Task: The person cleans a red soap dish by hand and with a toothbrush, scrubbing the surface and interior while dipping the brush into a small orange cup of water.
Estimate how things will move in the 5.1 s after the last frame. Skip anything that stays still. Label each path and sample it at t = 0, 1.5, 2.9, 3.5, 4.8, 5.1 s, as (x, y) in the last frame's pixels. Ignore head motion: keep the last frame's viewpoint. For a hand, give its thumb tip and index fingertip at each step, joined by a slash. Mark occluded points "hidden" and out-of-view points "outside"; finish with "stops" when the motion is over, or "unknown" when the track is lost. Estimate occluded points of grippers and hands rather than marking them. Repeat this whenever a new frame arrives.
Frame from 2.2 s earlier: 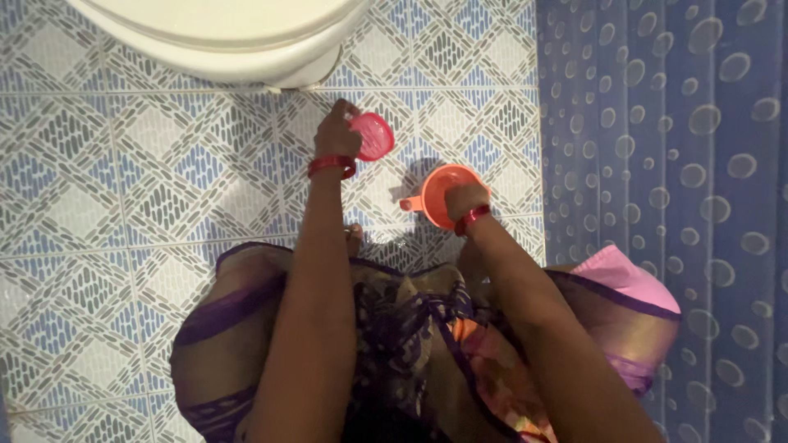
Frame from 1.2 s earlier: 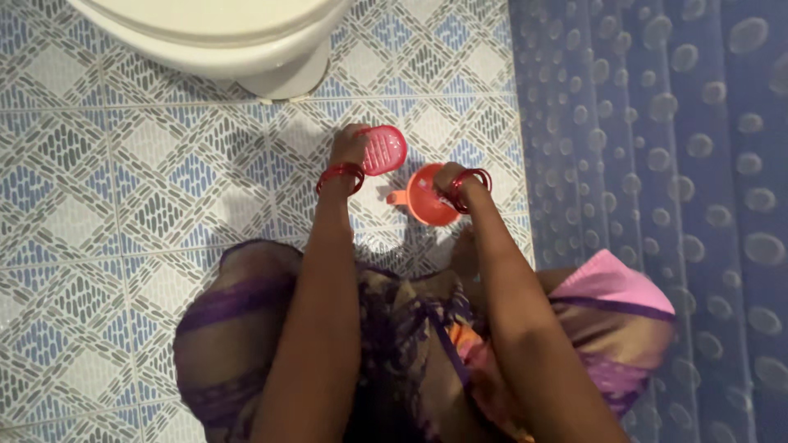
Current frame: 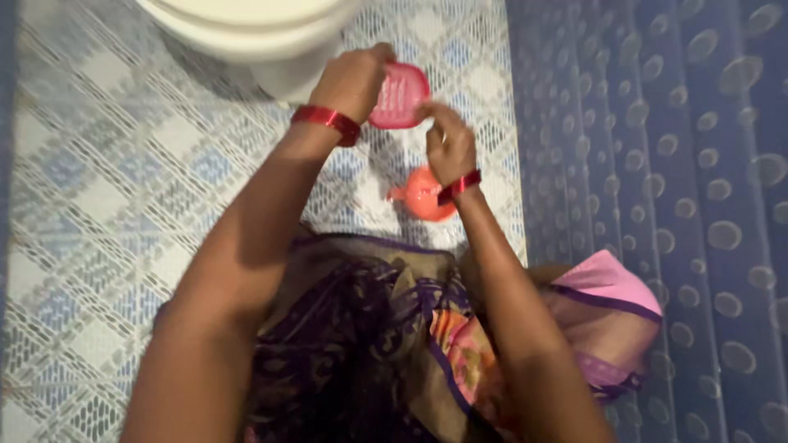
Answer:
red soap dish: (394, 96) (325, 114) (450, 12) (434, 2) outside outside
pink and white toothbrush: hidden (458, 162) (524, 44) (487, 78) (520, 87) (507, 87)
orange plastic cup: (430, 193) (401, 166) (450, 178) stops
left hand: (386, 71)/(388, 67) (309, 86)/(312, 78) outside outside outside outside
right hand: (440, 129)/(421, 114) (406, 186)/(399, 181) (540, 89)/(544, 41) (517, 117)/(512, 66) (536, 119)/(527, 102) (517, 116)/(508, 102)

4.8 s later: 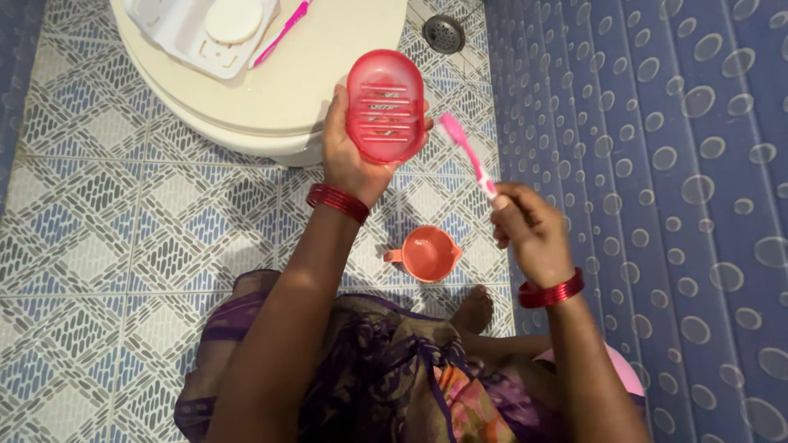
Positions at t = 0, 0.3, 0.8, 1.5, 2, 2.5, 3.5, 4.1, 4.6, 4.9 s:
red soap dish: (385, 106) (398, 114) (413, 114) (425, 110) (424, 112) (411, 115) (391, 114) (391, 108) (451, 162) (446, 146)
pink and white toothbrush: (484, 180) (473, 179) (501, 177) (459, 190) (466, 181) (486, 169) (448, 191) (444, 203) (514, 162) (499, 187)
left hand: (335, 85)/(389, 75) (344, 89)/(401, 84) (391, 107)/(405, 81) (405, 107)/(413, 70) (399, 108)/(409, 78) (366, 98)/(398, 87) (382, 117)/(390, 111) (386, 112)/(397, 107) (438, 151)/(441, 146) (421, 150)/(435, 128)
right hand: (497, 205)/(490, 191) (482, 202)/(475, 191) (509, 194)/(508, 171) (473, 214)/(466, 193) (472, 212)/(465, 191) (498, 190)/(495, 168) (449, 211)/(445, 196) (454, 216)/(452, 199) (516, 180)/(512, 165) (499, 204)/(497, 186)

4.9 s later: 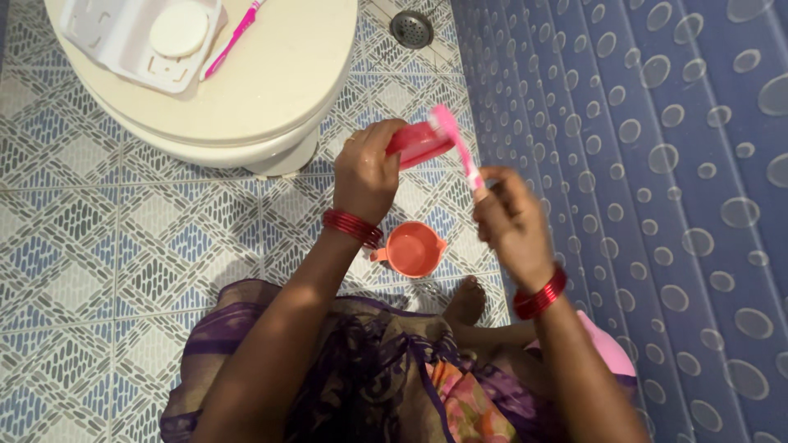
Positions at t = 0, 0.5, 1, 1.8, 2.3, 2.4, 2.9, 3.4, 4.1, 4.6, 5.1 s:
red soap dish: (416, 144) (417, 133) (460, 180) (447, 191) (452, 192) (449, 192) (455, 194) (460, 194) (464, 189) (453, 193) (450, 201)
pink and white toothbrush: (474, 180) (504, 167) (510, 163) (484, 177) (493, 177) (487, 178) (495, 174) (504, 168) (512, 163) (500, 167) (494, 173)
left hand: (392, 150)/(402, 127) (390, 148)/(403, 120) (442, 196)/(457, 162) (438, 184)/(446, 179) (436, 188)/(446, 181) (438, 188)/(445, 180) (436, 192)/(445, 184) (434, 195)/(450, 181) (441, 185)/(452, 175) (436, 161)/(440, 146) (439, 163)/(441, 158)
right hand: (475, 196)/(471, 178) (500, 185)/(501, 172) (477, 177)/(483, 173) (475, 190)/(482, 177) (478, 190)/(484, 178) (477, 192)/(483, 179) (479, 192)/(484, 178) (482, 185)/(486, 173) (485, 178)/(490, 173) (477, 185)/(480, 184) (472, 190)/(470, 183)

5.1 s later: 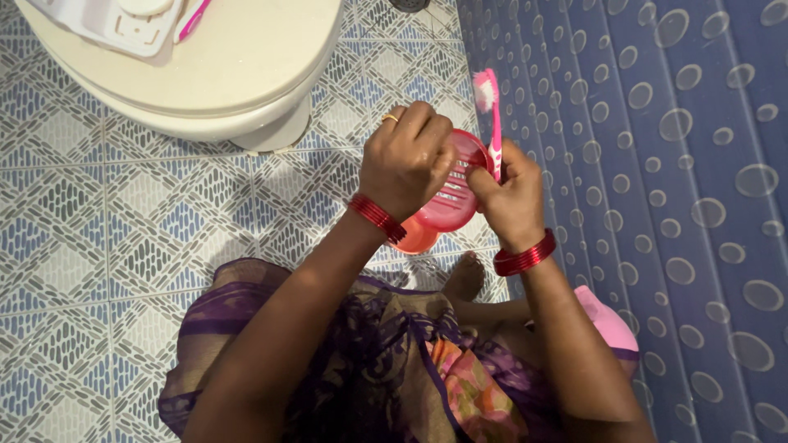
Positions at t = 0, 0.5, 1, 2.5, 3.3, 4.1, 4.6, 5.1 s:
left hand: (439, 139)/(442, 133) (427, 145)/(441, 128) (428, 145)/(437, 128) (442, 159)/(458, 140) (451, 164)/(466, 151) (445, 153)/(458, 138) (441, 147)/(449, 135) (449, 150)/(458, 125)
right hand: (473, 169)/(471, 162) (473, 167)/(472, 158) (479, 164)/(478, 158) (487, 165)/(485, 156) (491, 176)/(484, 162) (488, 174)/(486, 163) (483, 182)/(480, 159) (459, 171)/(461, 153)

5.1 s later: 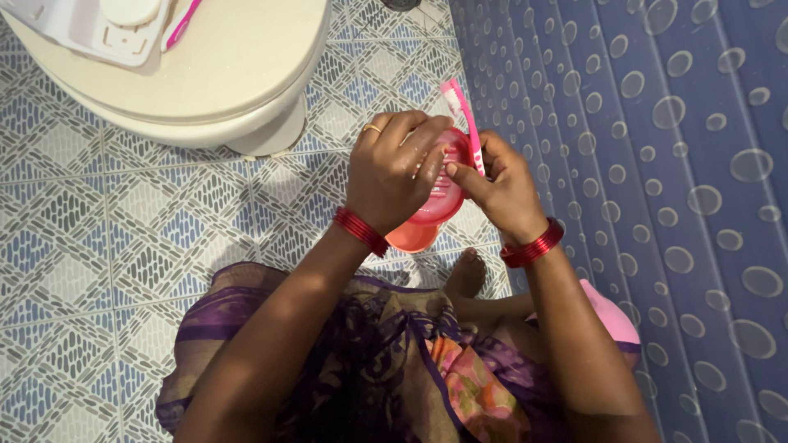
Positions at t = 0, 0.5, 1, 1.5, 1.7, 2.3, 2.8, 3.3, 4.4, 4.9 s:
red soap dish: (438, 177) (437, 190) (452, 161) (455, 161) (433, 165) (436, 171) (440, 162) (437, 159) (429, 159) (408, 147)
pink and white toothbrush: (477, 151) (475, 157) (509, 147) (501, 136) (480, 141) (480, 182) (484, 175) (477, 177) (490, 164) (464, 163)
left hand: (439, 148)/(447, 122) (436, 145)/(437, 139) (417, 142)/(410, 142) (415, 123)/(444, 125) (411, 119)/(458, 132) (418, 127)/(459, 147) (434, 144)/(440, 118) (430, 138)/(436, 114) (416, 125)/(430, 112) (382, 101)/(426, 116)
right hand: (451, 168)/(453, 150) (454, 160)/(459, 154) (484, 146)/(491, 140) (472, 143)/(472, 134) (465, 149)/(470, 129) (461, 156)/(465, 142) (467, 169)/(471, 150) (465, 169)/(465, 147) (468, 168)/(461, 150) (461, 167)/(457, 159)

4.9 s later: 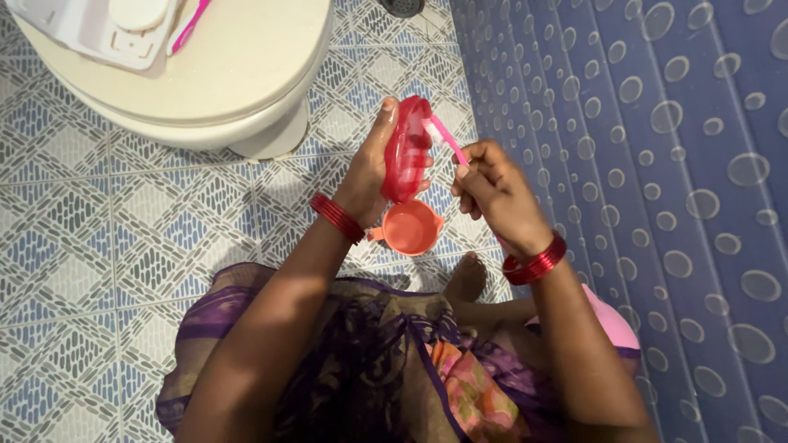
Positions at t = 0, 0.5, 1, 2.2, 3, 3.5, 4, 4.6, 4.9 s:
red soap dish: (408, 149) (398, 140) (397, 139) (446, 160) (448, 164) (445, 163) (446, 171) stops
pink and white toothbrush: (463, 165) (448, 172) (442, 194) (497, 161) (501, 161) (512, 167) (522, 167) (527, 167) (529, 168)
left hand: (382, 103)/(425, 118) (376, 101)/(409, 105) (380, 102)/(401, 95) (425, 169)/(422, 168) (423, 170)/(422, 170) (419, 167)/(420, 167) (413, 169)/(412, 176) stops
right hand: (460, 169)/(456, 161) (445, 186)/(441, 175) (447, 194)/(442, 186) (461, 178)/(457, 168) (466, 177)/(462, 168) (477, 177)/(472, 168) (490, 177)/(484, 166) stops

